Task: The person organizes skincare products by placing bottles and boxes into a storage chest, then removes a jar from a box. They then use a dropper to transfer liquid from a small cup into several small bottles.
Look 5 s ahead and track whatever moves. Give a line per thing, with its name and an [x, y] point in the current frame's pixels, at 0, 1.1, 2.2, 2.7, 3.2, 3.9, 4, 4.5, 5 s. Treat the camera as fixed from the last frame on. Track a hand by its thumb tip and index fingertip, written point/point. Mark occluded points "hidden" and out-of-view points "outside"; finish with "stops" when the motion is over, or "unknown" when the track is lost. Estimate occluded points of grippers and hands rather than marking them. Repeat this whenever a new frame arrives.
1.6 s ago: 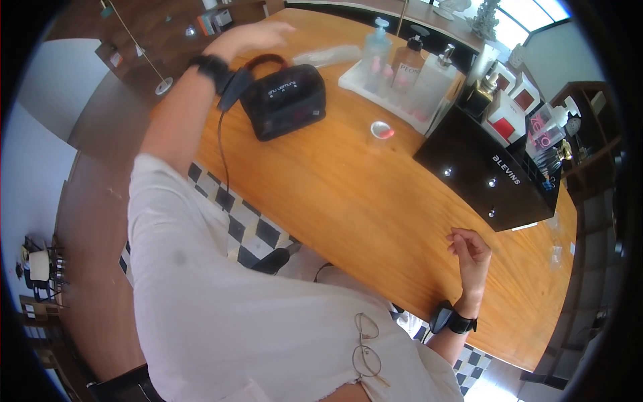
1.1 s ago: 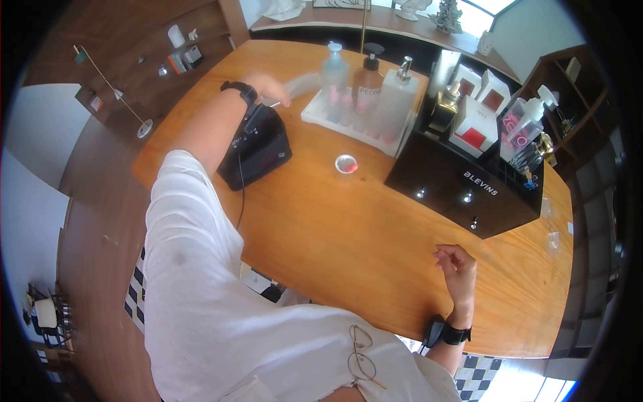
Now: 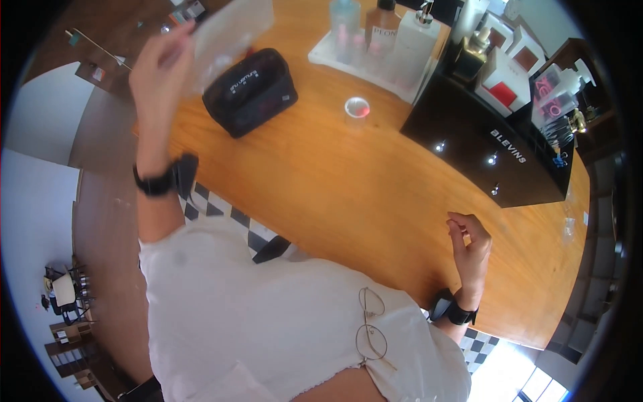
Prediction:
clear plastic zip bag: [229, 38] [315, 135] [289, 127] [320, 141] [306, 166] [314, 163] [314, 161] [321, 188] [315, 190]
left hand: [187, 44]/[187, 23] [306, 176]/[323, 149] [259, 139]/[268, 113] [287, 175]/[303, 156] [276, 177]/[290, 156] [275, 179]/[290, 154] [275, 177]/[290, 153] [290, 202]/[302, 178] [281, 207]/[269, 182]

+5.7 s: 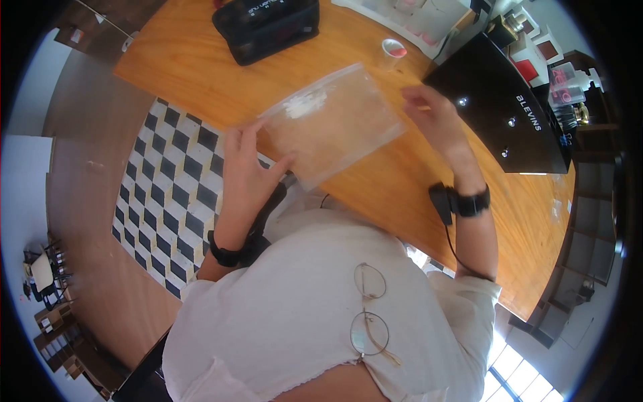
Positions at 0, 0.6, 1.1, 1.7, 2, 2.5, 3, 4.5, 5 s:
clear plastic zip bag: [333, 124] [342, 136] [396, 156] [414, 169] [414, 165] [410, 164] [411, 161] [376, 152] [433, 139]
left hand: [288, 158]/[267, 120] [286, 153]/[253, 103] [331, 143]/[326, 117] [338, 135]/[344, 132] [335, 132]/[348, 134] [350, 144]/[351, 120] [353, 146]/[353, 124] [295, 132]/[316, 120] [279, 130]/[294, 122]
right hand: [406, 104]/[405, 91] [404, 117]/[398, 112] [447, 148]/[445, 144] [456, 158]/[454, 151] [459, 159]/[452, 153] [449, 160]/[451, 146] [452, 161]/[452, 151] [402, 177]/[386, 141] [433, 171]/[438, 143]

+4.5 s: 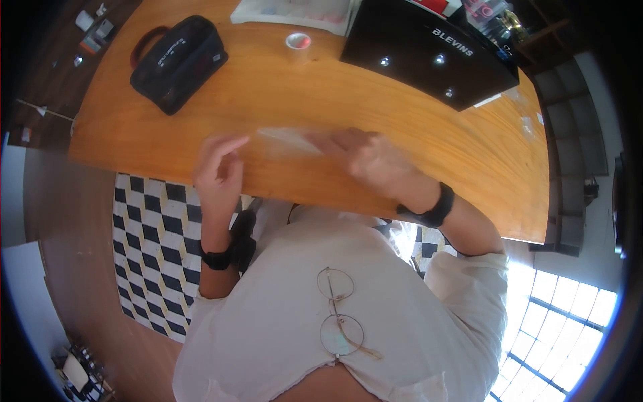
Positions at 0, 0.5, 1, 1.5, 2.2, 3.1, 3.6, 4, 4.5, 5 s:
clear plastic zip bag: [301, 144] [362, 109] [481, 142] [337, 120] [456, 130] [509, 91] [519, 104] [523, 109] stops
small white cup: [298, 45] [298, 45] [298, 45] [298, 45] [298, 45] [298, 45] [298, 45] [298, 45] [296, 42] [342, 56]
dropper with pink bulb: [303, 42] [303, 42] [303, 42] [303, 42] [303, 42] [303, 42] [303, 42] [303, 42] [303, 43] [351, 61]
left hand: [231, 156]/[243, 138] [219, 161]/[229, 148] [218, 161]/[229, 147] [216, 158]/[224, 144] [213, 161]/[225, 143] [213, 158]/[219, 145] [237, 118]/[223, 82] [314, 50]/outside [306, 53]/[284, 6] [351, 73]/[345, 4]
right hand: [347, 157]/[316, 130] [381, 139]/[375, 110] [483, 159]/[481, 139] [362, 157]/[344, 122] [454, 154]/[451, 130] [509, 108]/[504, 93] [526, 108]/[528, 100] [502, 106]/[491, 119] [380, 67]/[374, 70] [364, 87]/[371, 61]

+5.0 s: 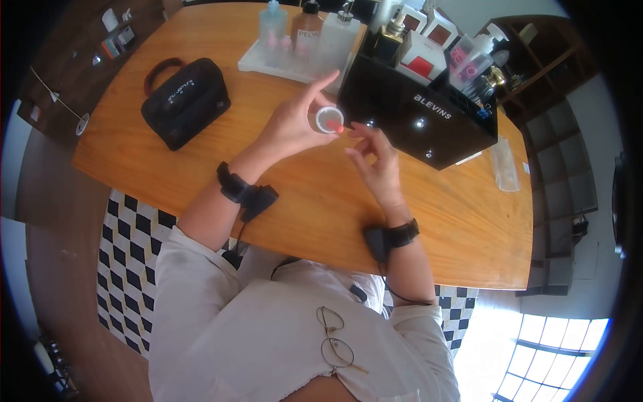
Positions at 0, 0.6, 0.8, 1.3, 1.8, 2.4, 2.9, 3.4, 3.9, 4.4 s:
small white cup: [329, 121] [336, 130] [337, 132] stops
dropper with pink bulb: [336, 127] [337, 138] [338, 140] [348, 141] stops
left hand: [335, 137]/[336, 72] [337, 145]/[352, 85] [336, 144]/[355, 89] [337, 143]/[360, 93] [337, 144]/[361, 95] [337, 143]/[363, 97] [336, 143]/[363, 98] [336, 143]/[364, 99] stops
right hand: [346, 150]/[354, 126] [340, 159]/[346, 141] [341, 159]/[348, 144] [351, 151]/[357, 141] [352, 152]/[357, 140] [355, 149]/[358, 139] [355, 150]/[357, 142] [350, 150]/[353, 141] [355, 149]/[362, 147] [351, 148]/[357, 144]

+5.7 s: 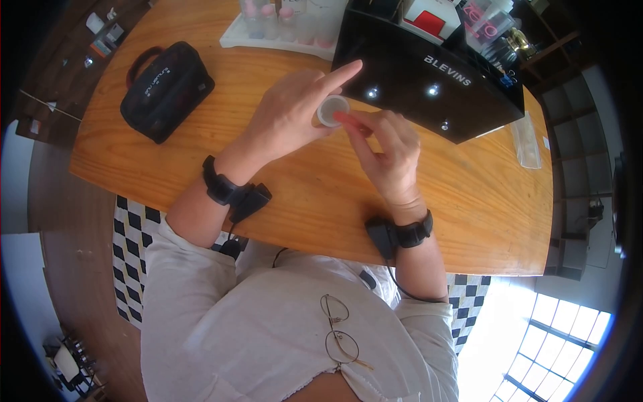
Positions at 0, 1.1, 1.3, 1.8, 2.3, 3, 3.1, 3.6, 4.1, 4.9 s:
left hand: [331, 120]/[360, 64] [334, 120]/[357, 61] [334, 120]/[358, 62] [333, 121]/[357, 61] [332, 120]/[356, 61] [332, 120]/[356, 61] [332, 120]/[357, 61] [341, 128]/[345, 55] [333, 128]/[334, 59] [332, 132]/[334, 60]
right hand: [351, 128]/[355, 119] [359, 126]/[360, 112] [355, 127]/[357, 115] [355, 128]/[360, 122] [359, 128]/[362, 121] [354, 133]/[357, 123] [353, 133]/[357, 121] [353, 122]/[367, 117] [388, 107]/[383, 105] [387, 105]/[379, 106]

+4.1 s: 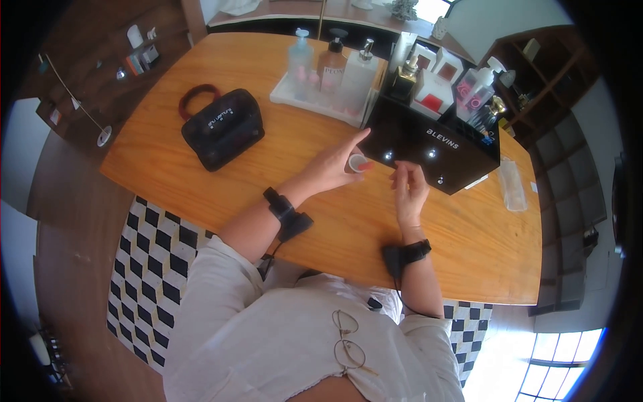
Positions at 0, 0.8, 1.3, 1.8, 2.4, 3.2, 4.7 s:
small clear bottle with pink cap: [301, 83] [301, 83] [301, 83] [301, 83] [301, 83] [299, 83] [285, 66]
left hand: [360, 180]/[367, 129] [360, 183]/[366, 130] [365, 176]/[365, 132] [289, 108]/[287, 111] [257, 108]/[253, 103] [300, 95]/[290, 71] [289, 67]/[274, 56]

